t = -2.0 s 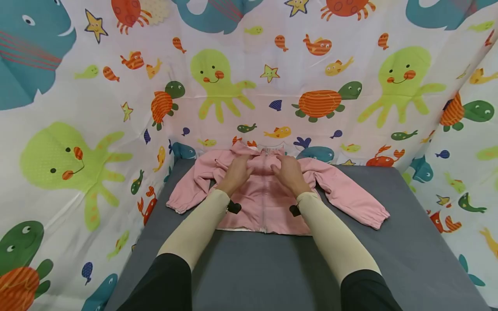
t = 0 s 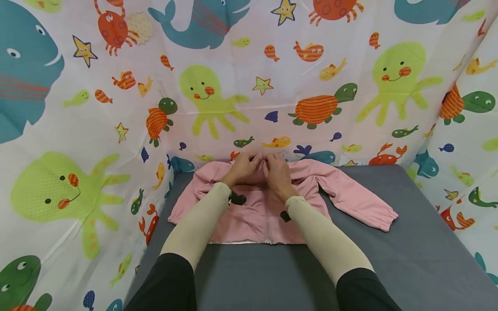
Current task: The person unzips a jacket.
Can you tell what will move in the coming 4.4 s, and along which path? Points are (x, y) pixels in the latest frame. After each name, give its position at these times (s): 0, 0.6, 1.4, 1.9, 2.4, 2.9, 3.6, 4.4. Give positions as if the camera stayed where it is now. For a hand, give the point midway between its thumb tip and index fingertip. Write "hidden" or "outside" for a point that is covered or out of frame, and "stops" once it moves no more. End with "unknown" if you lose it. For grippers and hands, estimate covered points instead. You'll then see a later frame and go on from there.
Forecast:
pink zip-up jacket: (263, 201) (263, 198) (267, 185) (265, 190) (263, 193) stops
left hand: (263, 159) (250, 127) (228, 95) (232, 115) (230, 127) (237, 148) (247, 188) (255, 236)
right hand: (266, 160) (270, 176) (264, 238) (264, 247) (265, 217) (272, 201) (271, 201) (269, 225)

